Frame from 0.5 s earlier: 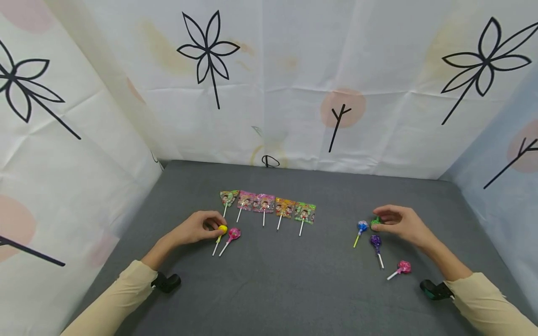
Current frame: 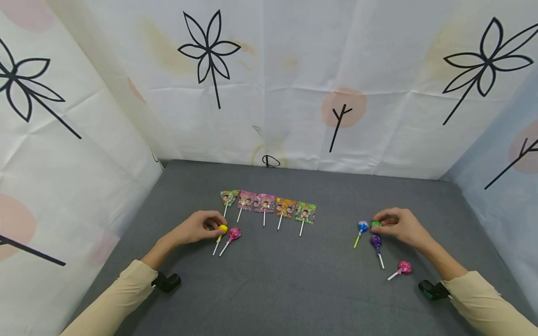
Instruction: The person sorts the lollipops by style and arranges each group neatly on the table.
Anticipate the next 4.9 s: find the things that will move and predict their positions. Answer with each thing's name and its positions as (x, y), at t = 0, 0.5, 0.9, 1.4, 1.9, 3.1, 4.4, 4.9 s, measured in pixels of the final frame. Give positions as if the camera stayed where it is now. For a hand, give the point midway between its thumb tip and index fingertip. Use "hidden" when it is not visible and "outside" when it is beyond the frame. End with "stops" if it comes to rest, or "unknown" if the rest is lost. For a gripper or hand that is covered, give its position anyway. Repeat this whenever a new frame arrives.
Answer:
green round lollipop: (376, 223) (378, 219) (379, 212) (369, 213) (360, 214) (321, 228) (254, 248) (247, 245)
right hand: (373, 227) (377, 222) (380, 216) (376, 215) (364, 219) (323, 222) (252, 244) (244, 241)

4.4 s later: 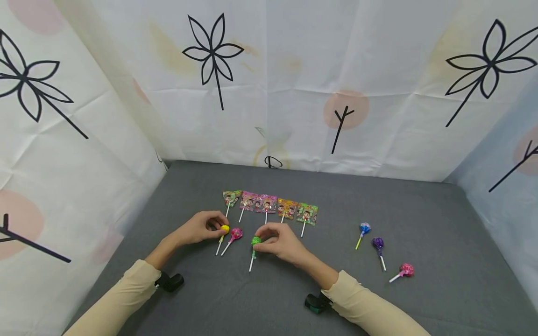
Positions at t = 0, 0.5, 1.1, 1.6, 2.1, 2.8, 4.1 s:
right hand: (253, 243) (245, 241) (244, 239) (244, 237) (244, 238) (245, 238) (301, 226)

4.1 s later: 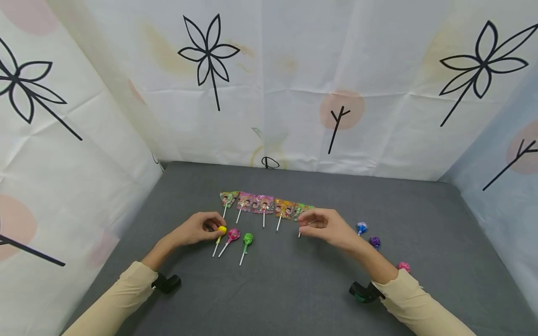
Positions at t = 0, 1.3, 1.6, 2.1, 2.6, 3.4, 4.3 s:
blue round lollipop with yellow stick: (361, 230) (361, 230) (361, 230) (360, 231) (361, 232) (366, 228) (341, 233)
right hand: (298, 226) (367, 228) (362, 227) (359, 228) (359, 229) (367, 224) (342, 228)

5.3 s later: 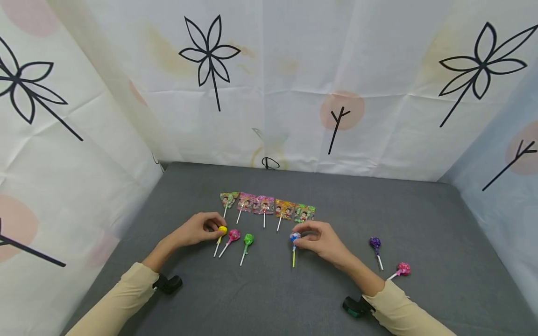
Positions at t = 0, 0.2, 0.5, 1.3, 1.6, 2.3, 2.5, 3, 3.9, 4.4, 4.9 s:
blue round lollipop with yellow stick: (295, 245) (287, 246) (277, 247) (262, 247) stops
right hand: (293, 239) (285, 239) (275, 241) (260, 243) (259, 243) (258, 243) (259, 243) (261, 243) (317, 234) (362, 232) (378, 235)

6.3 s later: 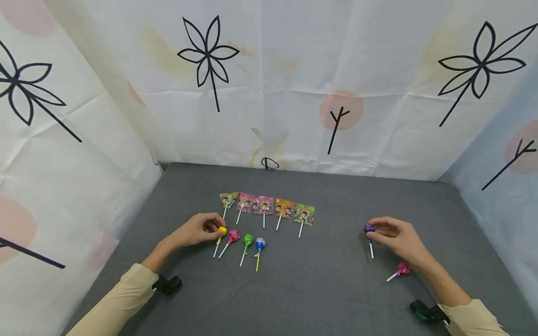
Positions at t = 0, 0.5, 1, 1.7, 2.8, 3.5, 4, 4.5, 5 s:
purple round lollipop: (370, 235) (354, 237) (331, 240) (303, 245) (275, 250) (273, 250) stops
right hand: (369, 232) (351, 231) (330, 237) (301, 241) (272, 246) (270, 246) (269, 247) (273, 246) (292, 244)

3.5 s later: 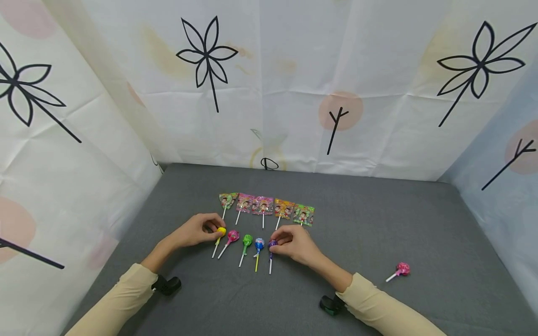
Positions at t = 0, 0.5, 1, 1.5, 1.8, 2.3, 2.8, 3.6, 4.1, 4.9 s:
pink round lollipop: (400, 271) (400, 271) (400, 271) (400, 271) (400, 271) (400, 271) (400, 271) (400, 271) (400, 269) (385, 254)
right hand: (269, 247) (268, 248) (272, 247) (291, 244) (315, 242) (359, 238) (383, 242) (403, 258) (399, 268) (384, 254)

